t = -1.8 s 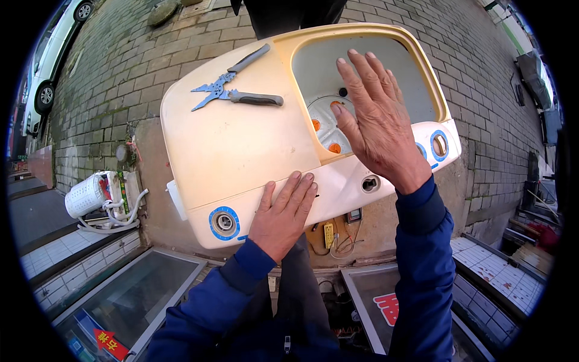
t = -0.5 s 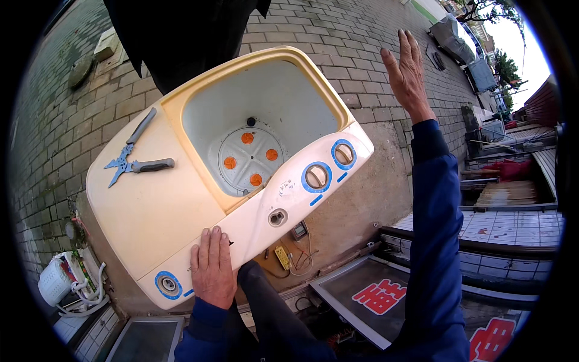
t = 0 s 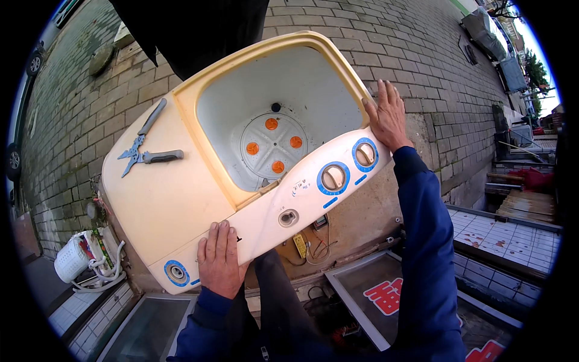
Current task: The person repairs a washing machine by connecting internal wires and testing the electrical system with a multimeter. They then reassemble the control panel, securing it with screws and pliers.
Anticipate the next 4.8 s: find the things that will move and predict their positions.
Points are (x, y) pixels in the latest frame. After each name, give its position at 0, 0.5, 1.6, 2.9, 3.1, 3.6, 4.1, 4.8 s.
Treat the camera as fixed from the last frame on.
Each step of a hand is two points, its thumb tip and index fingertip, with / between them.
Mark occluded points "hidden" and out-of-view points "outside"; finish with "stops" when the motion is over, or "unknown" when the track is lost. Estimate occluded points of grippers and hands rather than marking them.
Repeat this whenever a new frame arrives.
cream control knob with blue underside: (276, 107) (276, 107) (276, 107) (276, 107) (276, 107) hidden hidden (272, 95)
left hand: (246, 260)/(231, 231) (251, 257)/(235, 229) (227, 252)/(228, 223) (241, 267)/(238, 241) (239, 271)/(239, 252) (238, 275)/(240, 260) (231, 268)/(230, 251) (240, 262)/(242, 243)
right hand: (366, 101)/(383, 82) (275, 124)/(284, 96) (252, 238)/(256, 238) (312, 107)/(313, 100) (298, 113)/(296, 107) (279, 121)/(272, 116) (279, 125)/(275, 123) (278, 100)/(266, 92)

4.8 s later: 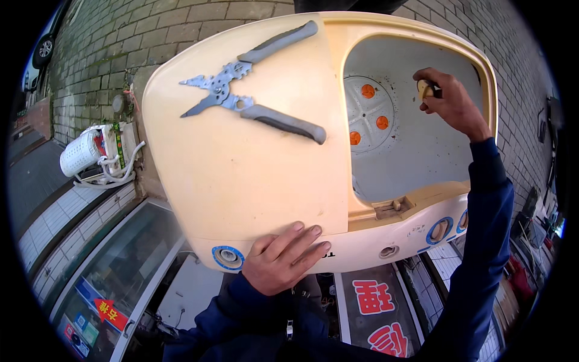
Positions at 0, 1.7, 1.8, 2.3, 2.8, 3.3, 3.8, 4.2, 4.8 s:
grey-handled wire stripper pliers: (232, 89) (232, 89) (232, 89) (232, 89) (232, 89) (232, 89) (232, 89) (217, 87) (243, 316)
cream control knob with blue underside: (424, 90) (213, 300) (219, 299) (246, 256) (245, 267) (240, 254) (238, 254) (222, 261) (233, 265)
left hand: (308, 261)/(323, 246) (204, 286)/(221, 277) (212, 286)/(227, 276) (231, 257)/(211, 238) (233, 259)/(213, 240) (232, 261)/(211, 242) (226, 262)/(211, 241) (246, 137)/(261, 100) (247, 335)/(262, 333)
right hand: (429, 101)/(417, 80) (218, 299)/(216, 293) (224, 297)/(222, 293) (251, 253)/(260, 246) (258, 269)/(256, 259) (247, 254)/(253, 250) (245, 250)/(252, 250) (227, 259)/(234, 250) (299, 293)/(304, 286)

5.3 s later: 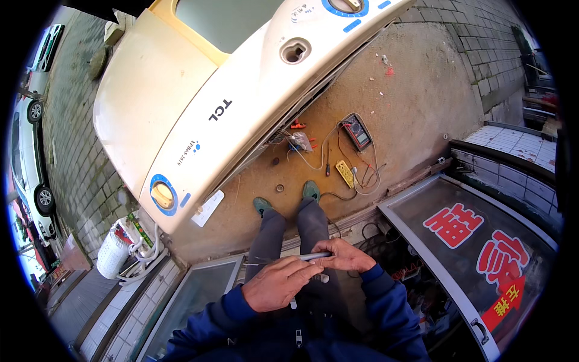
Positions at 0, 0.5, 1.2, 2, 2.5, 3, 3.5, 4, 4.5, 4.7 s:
grey-handled wire stripper pliers: (297, 262) (307, 200) (291, 176) stops
left hand: (304, 282)/(320, 266) (303, 207)/(310, 201) (290, 159)/(289, 161) (279, 155)/(278, 155) (286, 149)/(285, 142) (286, 141)/(287, 134) (283, 145)/(286, 135) (282, 147)/(287, 137) (278, 116)/(273, 102) (283, 113)/(278, 97)
right hand: (313, 261)/(312, 258) (315, 208)/(316, 211) (308, 181)/(311, 178) (300, 143)/(301, 132) (302, 137)/(299, 129) (295, 145)/(294, 136) (311, 111)/(310, 107) (297, 102)/(292, 96) (309, 114)/(306, 112) (304, 121)/(302, 119)

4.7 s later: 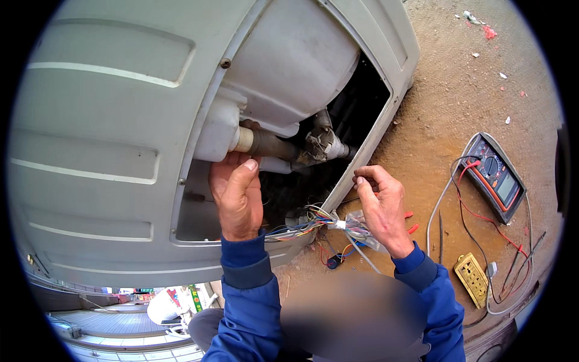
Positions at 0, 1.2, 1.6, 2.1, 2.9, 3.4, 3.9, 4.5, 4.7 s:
left hand: (251, 162)/(233, 124) (196, 193)/(182, 162) (202, 196)/(184, 157) (236, 193)/(230, 165) (259, 150)/(244, 77) (265, 103)/(240, 47) (278, 84)/(239, 47) (263, 124)/(265, 57) (234, 170)/(234, 82)
right hand: (361, 179)/(357, 173) (352, 201)/(345, 196) (353, 223)/(349, 219) (364, 233)/(359, 228) outside/(315, 360) (344, 339)/(344, 325) (359, 333)/(364, 324) (218, 128)/(247, 124) (244, 68)/(279, 77)

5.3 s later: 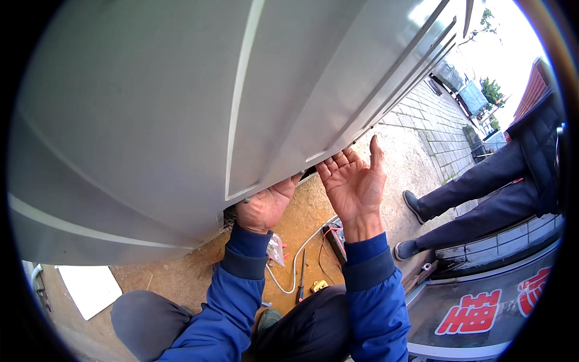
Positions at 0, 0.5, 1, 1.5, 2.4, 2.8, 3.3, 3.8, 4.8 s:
left hand: (243, 158)/(273, 134) (245, 142)/(276, 129) (249, 136)/(278, 128) (247, 139)/(274, 132) (255, 134)/(285, 119) (254, 128)/(288, 114) (247, 122)/(286, 110) (211, 144)/(236, 121) (256, 158)/(250, 115)
right hand: (377, 138)/(336, 136) (374, 140)/(337, 139) (372, 140)/(338, 140) (369, 144)/(338, 143) (334, 158)/(327, 147) (336, 155)/(332, 144) (334, 145)/(335, 135) (263, 155)/(311, 126) (275, 134)/(292, 109)

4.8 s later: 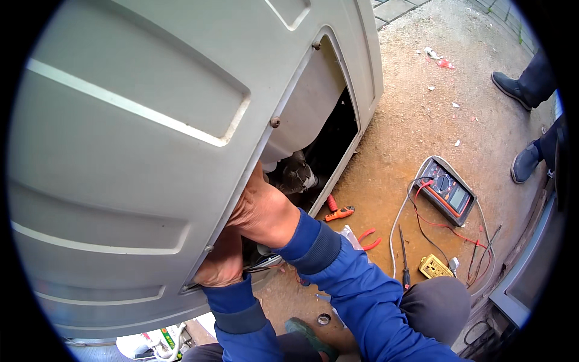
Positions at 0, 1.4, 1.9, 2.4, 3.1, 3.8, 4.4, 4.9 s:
left hand: (166, 253)/(172, 189) (152, 255)/(164, 198) (161, 237)/(169, 198) (161, 243)/(163, 202) (146, 233)/(158, 195) (181, 240)/(160, 206) (204, 181)/(191, 172) (219, 168)/(204, 154)
right hand: (186, 200)/(173, 168) (175, 196)/(163, 148) (177, 201)/(166, 149) (175, 199)/(163, 146) (167, 188)/(167, 134) (204, 176)/(196, 123) (342, 266)/(348, 257) (365, 297)/(366, 294)

